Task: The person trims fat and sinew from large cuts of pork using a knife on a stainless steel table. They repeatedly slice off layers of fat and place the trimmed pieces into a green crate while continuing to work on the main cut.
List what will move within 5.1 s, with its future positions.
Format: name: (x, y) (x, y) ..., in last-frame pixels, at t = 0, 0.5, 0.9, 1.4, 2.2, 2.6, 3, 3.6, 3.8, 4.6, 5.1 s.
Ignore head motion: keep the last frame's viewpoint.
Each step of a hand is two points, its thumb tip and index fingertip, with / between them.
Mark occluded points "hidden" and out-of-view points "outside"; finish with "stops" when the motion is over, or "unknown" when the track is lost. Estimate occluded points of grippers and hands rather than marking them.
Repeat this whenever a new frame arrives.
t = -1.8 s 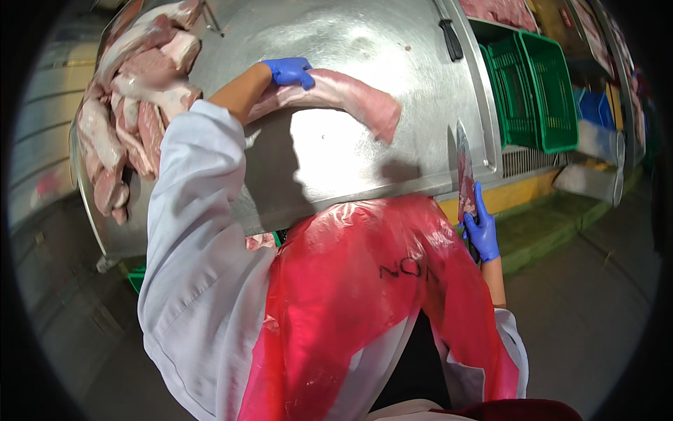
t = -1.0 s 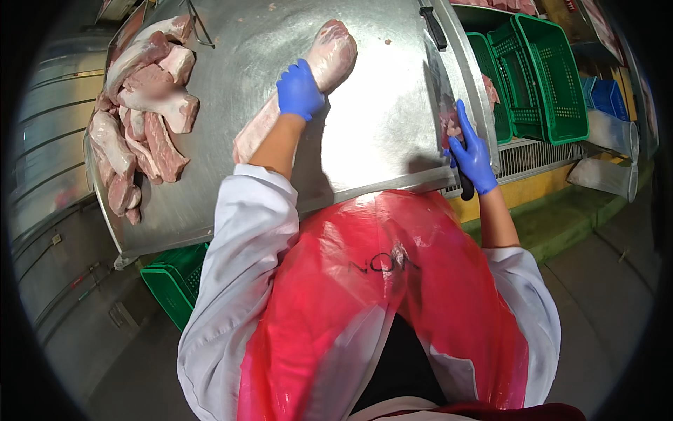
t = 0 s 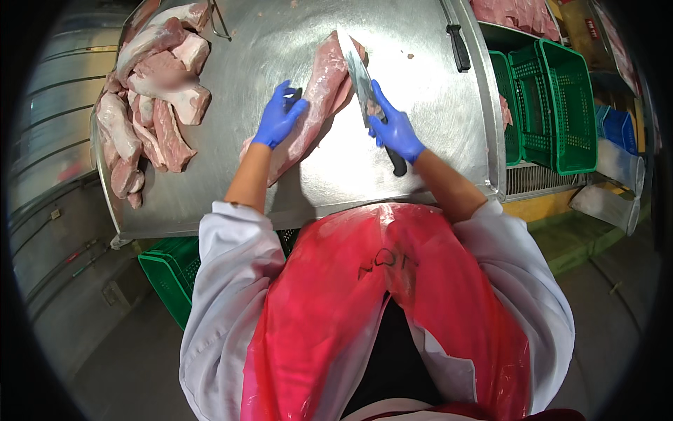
large black-handled knife: (368, 100) (355, 83) (362, 117) (445, 108) (350, 84) (343, 94) (406, 133) (368, 136) (327, 118) (301, 156) (307, 199)
long strip of pork trimming: hidden hidden hidden hidden hidden hidden hidden hidden hidden (257, 156) (183, 212)
left hand: (304, 101)/(289, 83) (280, 135)/(265, 120) (295, 142)/(286, 127) (341, 63)/(327, 65) (320, 56)/(316, 63) (307, 59)/(307, 64) (281, 115)/(271, 103) (303, 103)/(304, 93) (308, 94)/(306, 85) (241, 95)/(243, 92) (127, 166)/(131, 159)
right hand: (369, 111)/(371, 75) (356, 102)/(360, 70) (366, 129)/(366, 95) (442, 127)/(454, 91) (361, 93)/(342, 64) (353, 101)/(335, 75) (419, 145)/(403, 111) (370, 140)/(350, 108) (334, 126)/(313, 96) (310, 166)/(298, 135) (310, 199)/(293, 171)

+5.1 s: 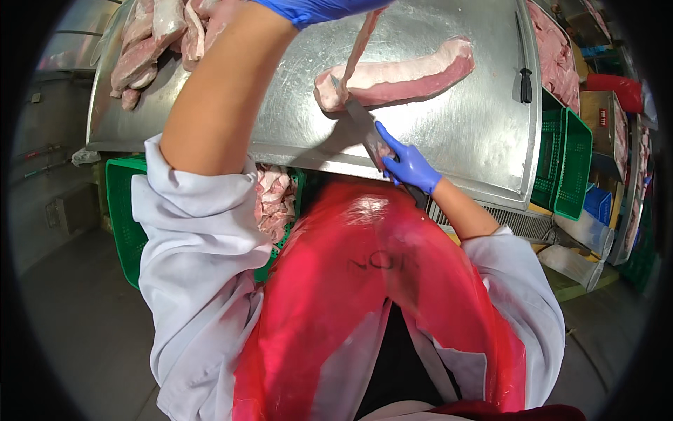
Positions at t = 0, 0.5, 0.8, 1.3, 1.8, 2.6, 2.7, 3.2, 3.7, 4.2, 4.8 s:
large black-handled knife: (379, 147) (353, 162) (454, 85) (471, 54) (475, 104) (510, 114) (493, 93) (477, 95) (464, 80) (460, 100) (450, 110)
long strip of pork trimming: (360, 44) (147, 92) (205, 219) hidden hidden hidden hidden hidden hidden hidden hidden
left hand: outside (56, 131)/(59, 107) (120, 250)/(118, 246) (199, 186)/(188, 167) (274, 135)/(271, 112) (449, 56)/(436, 52) (443, 55)/(434, 55) (444, 54)/(438, 56) (448, 48)/(446, 50) (450, 37)/(451, 40) (459, 26)/(459, 30)
right hand: (383, 148)/(375, 114) (363, 163)/(347, 132) (448, 92)/(459, 66) (472, 62)/(474, 40) (478, 105)/(477, 77) (506, 125)/(516, 103) (492, 105)/(501, 82) (480, 105)/(473, 79) (469, 91)/(463, 65) (463, 99)/(460, 75) (449, 114)/(449, 84)

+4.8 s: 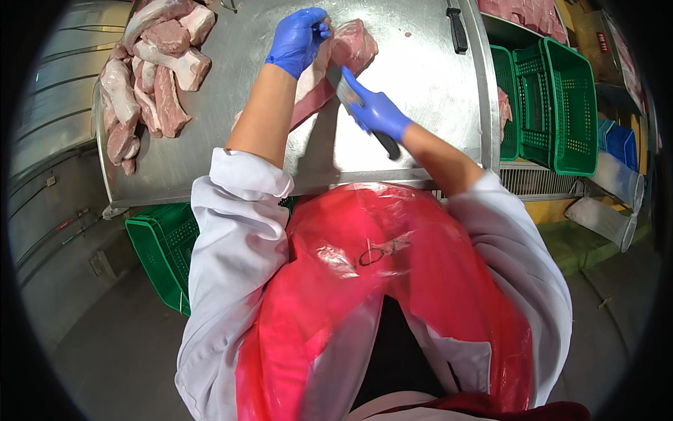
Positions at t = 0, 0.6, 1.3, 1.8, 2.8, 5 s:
large black-handled knife: (355, 103) (342, 129) (320, 124) (316, 137) (287, 132) (321, 146)
long strip of pork fat: (325, 47) (304, 57) (275, 71) (245, 89) (182, 120) (548, 66)
left hand: (318, 14)/(320, 17) (286, 9)/(285, 15) (240, 13)/(239, 16) (199, 27)/(200, 32) (124, 73)/(121, 77) unknown
right hand: (354, 109)/(348, 75) (341, 129)/(338, 95) (317, 134)/(315, 99) (315, 140)/(312, 107) (291, 146)/(288, 114) (292, 138)/(278, 105)

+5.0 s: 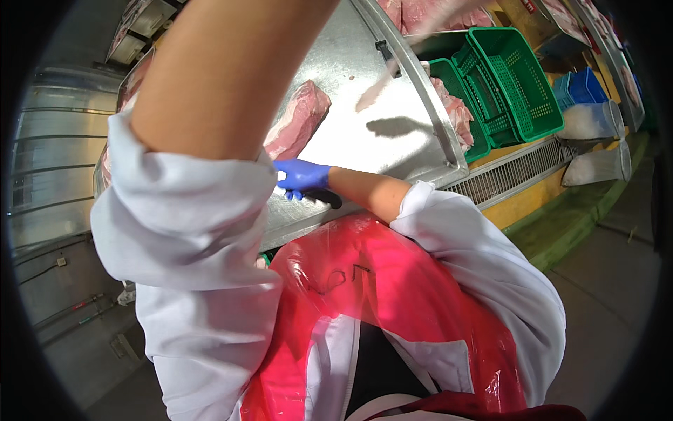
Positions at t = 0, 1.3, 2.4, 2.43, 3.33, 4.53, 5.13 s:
large black-handled knife: (305, 189) (292, 146) (318, 135) (313, 133) (307, 173) (338, 200) (274, 170)
long pork loin: (292, 128) (280, 151) (277, 147) (277, 147) (272, 152) (272, 152) (272, 146)
right hand: (278, 187)/(262, 163) (292, 156)/(292, 127) (321, 147)/(319, 116) (316, 146)/(313, 115) (305, 173)/(286, 155) (346, 202)/(323, 186) (278, 175)/(262, 157)

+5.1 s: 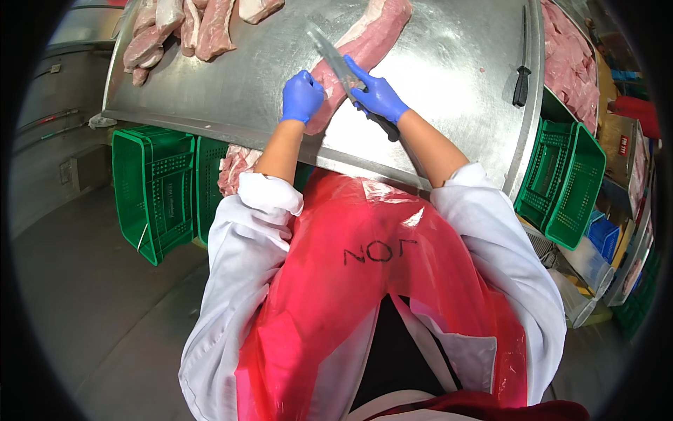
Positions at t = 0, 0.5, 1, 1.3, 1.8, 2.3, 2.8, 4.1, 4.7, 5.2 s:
large black-handled knife: (352, 84) (351, 104) (416, 132) (389, 105) (352, 81) (334, 84) (359, 136) (350, 139) (387, 113) (466, 160)
long pork loin: (355, 58) (353, 60) (355, 55) (349, 62) (359, 60) (354, 58) (351, 63) (351, 63) (351, 63) (374, 43)
left hand: (318, 82)/(310, 84) (293, 78)/(292, 83) (330, 103)/(323, 99) (305, 95)/(304, 99) (306, 94)/(305, 97) (309, 92)/(305, 93) (291, 87)/(291, 88) (294, 114)/(289, 115) (236, 165)/(225, 150) (389, 41)/(377, 5)
right hand: (353, 92)/(349, 63) (361, 115)/(348, 90) (420, 142)/(413, 115) (391, 117)/(392, 83) (356, 93)/(355, 60) (341, 97)/(339, 65) (360, 137)/(347, 106) (348, 138)/(334, 115) (391, 126)/(384, 93) (459, 173)/(479, 148)

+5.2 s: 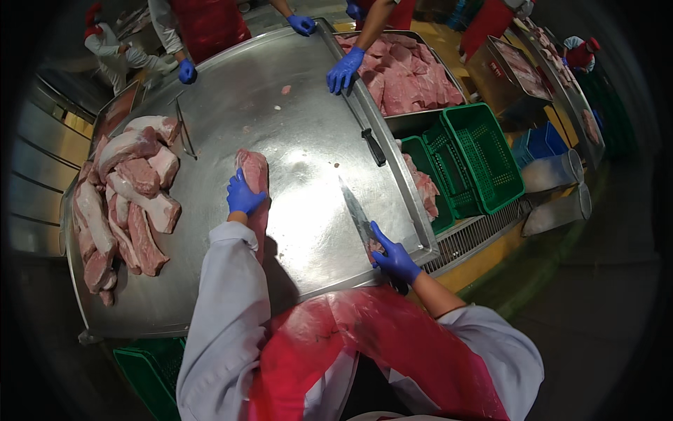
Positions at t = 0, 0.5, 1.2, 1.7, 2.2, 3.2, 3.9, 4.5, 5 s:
large black-handled knife: (370, 240) (339, 192) (310, 191) (298, 191) (353, 203) (281, 184) (286, 197) (310, 235) (280, 229)
long pork loin: (253, 205) (276, 215) (273, 231) (273, 230) (284, 218) (275, 227) (271, 235) stops
left hand: (264, 192)/(239, 169) (279, 225)/(260, 196) (257, 259)/(248, 237) (256, 257)/(250, 236) (279, 169)/(269, 171) (262, 172)/(258, 178) (265, 161)/(263, 166) (260, 150)/(257, 157) (250, 152)/(250, 149)
right hand: (373, 253)/(373, 223) (340, 199)/(343, 167) (304, 188)/(310, 164) (297, 197)/(296, 171) (354, 215)/(360, 180) (283, 184)/(263, 170) (298, 200)/(275, 182) (307, 235)/(293, 212) (283, 237)/(277, 211)

